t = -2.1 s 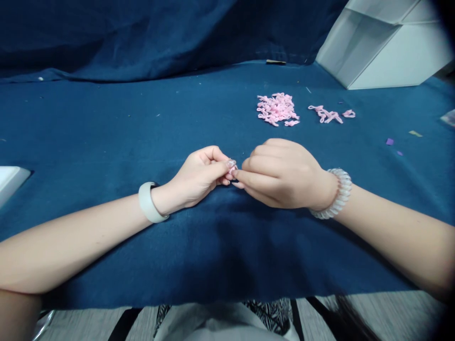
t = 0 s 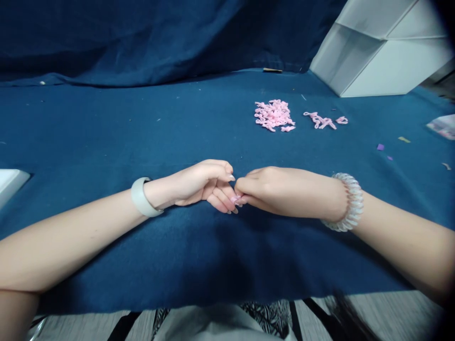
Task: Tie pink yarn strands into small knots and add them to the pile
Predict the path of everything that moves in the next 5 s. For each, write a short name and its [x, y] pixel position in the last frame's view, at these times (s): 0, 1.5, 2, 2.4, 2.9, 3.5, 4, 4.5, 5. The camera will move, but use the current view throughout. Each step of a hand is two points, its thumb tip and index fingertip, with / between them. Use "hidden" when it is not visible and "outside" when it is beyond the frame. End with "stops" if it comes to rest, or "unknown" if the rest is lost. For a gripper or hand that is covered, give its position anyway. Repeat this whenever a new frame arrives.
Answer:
small pink yarn knot: [237, 199] [238, 176] [237, 175] [236, 175] [234, 173] [236, 166] [242, 167] [243, 168] [238, 173]
left hand: [237, 182]/[230, 181] [237, 181]/[237, 181] [237, 179]/[237, 182] [234, 181]/[233, 183] [232, 177]/[232, 178] [229, 172]/[229, 173] [234, 176]/[232, 177] stops
right hand: [242, 199]/[248, 203] [239, 174]/[244, 182] [238, 173]/[243, 180] [235, 176]/[239, 175] [238, 174]/[234, 176] [245, 164]/[244, 163] [233, 173]/[228, 157] [233, 174]/[226, 158] [237, 169]/[230, 156]

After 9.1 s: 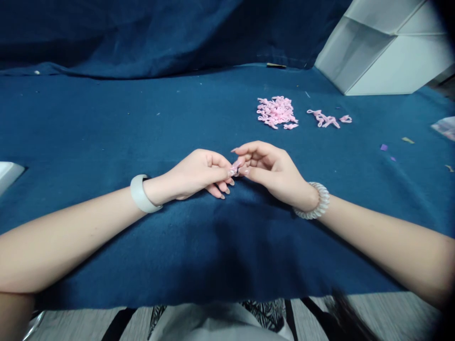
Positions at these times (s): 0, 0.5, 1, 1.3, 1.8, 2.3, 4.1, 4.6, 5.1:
small pink yarn knot: [237, 166] [238, 172] [240, 165] [238, 162] [245, 158] [289, 120] hidden hidden hidden
left hand: [237, 173]/[234, 178] [238, 180]/[241, 176] [234, 174]/[233, 178] [234, 170]/[233, 173] [234, 167]/[234, 171] [224, 158]/[234, 163] outside unknown
right hand: [239, 172]/[236, 154] [237, 165]/[237, 165] [246, 147]/[241, 151] [236, 160]/[235, 149] [236, 166]/[235, 150] [290, 120]/[288, 118] [273, 131]/[277, 119] [275, 134]/[278, 123] [276, 133]/[280, 119]

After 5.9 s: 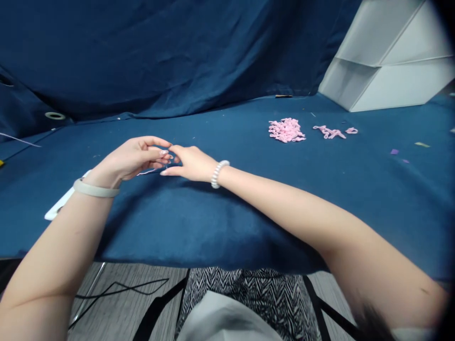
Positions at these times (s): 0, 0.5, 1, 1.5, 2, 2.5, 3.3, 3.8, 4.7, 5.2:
pink yarn strand: [158, 167] [158, 165] [232, 158] [244, 160] [247, 145] [227, 115] [259, 156] [256, 166] [247, 174] [237, 174]
pink yarn strand: [143, 173] [135, 174] [124, 173] stops
left hand: [168, 155]/[170, 146] [138, 143]/[134, 137] [101, 163]/[89, 163] [257, 166]/[255, 142] [225, 157]/[223, 161] [163, 85]/[175, 106] [221, 140]/[224, 146] [231, 142]/[234, 143] [239, 146]/[239, 149] [241, 154]/[239, 159]
right hand: [165, 172]/[169, 157] [174, 169]/[180, 172] [253, 131]/[254, 143] [251, 151]/[249, 160] [281, 125]/[284, 139] [304, 123]/[307, 144] [332, 110]/[342, 137] [287, 145]/[282, 149] [257, 155]/[261, 158] [241, 152]/[243, 151]

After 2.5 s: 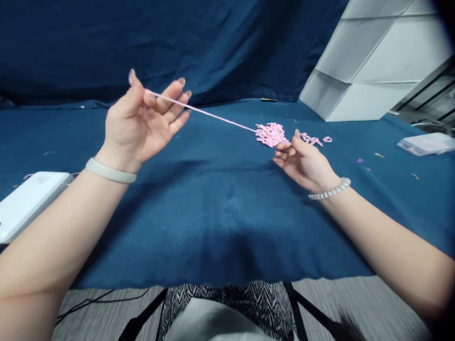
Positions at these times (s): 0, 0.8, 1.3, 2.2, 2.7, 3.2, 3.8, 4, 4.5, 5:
pink yarn strand: [217, 117] [249, 163] [246, 174] [236, 182] [225, 181] [224, 179] [223, 181] [222, 181] [227, 180] [232, 180]
left hand: [139, 74]/[155, 102] [209, 144]/[212, 151] [220, 147]/[223, 148] [228, 152]/[228, 154] [229, 160]/[228, 164] [231, 163]/[228, 167] [233, 167]/[234, 168] [233, 166]/[234, 168] [233, 171]/[233, 169] [234, 168]/[228, 173]
right hand: [293, 132]/[293, 152] [320, 122]/[327, 149] [277, 154]/[271, 157] [247, 162]/[250, 164] [230, 158]/[232, 157] [231, 162]/[233, 169] [230, 165]/[233, 172] [229, 164]/[233, 172] [226, 168]/[234, 173] [227, 167]/[227, 168]

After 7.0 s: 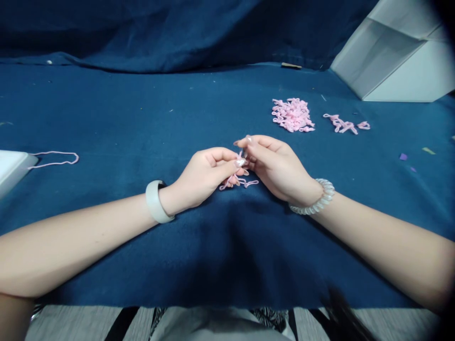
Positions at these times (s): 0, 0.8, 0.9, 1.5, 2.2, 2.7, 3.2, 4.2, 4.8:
pink yarn strand: [237, 181] [230, 158] [227, 155] [230, 141] [239, 167] [236, 175] [238, 176] [236, 178] [225, 198]
left hand: [244, 163]/[241, 167] [216, 123]/[209, 131] [208, 118]/[203, 129] [203, 118]/[199, 127] [233, 140]/[219, 151] [243, 157]/[233, 162] [247, 164]/[239, 170] [248, 163]/[243, 175] [249, 162]/[243, 173]
right hand: [245, 141]/[238, 147] [242, 163]/[247, 179] [244, 167]/[254, 183] [254, 160]/[264, 168] [254, 153]/[254, 156] [249, 164]/[247, 153] [248, 158]/[244, 150] [252, 150]/[245, 147] [242, 156]/[243, 168]

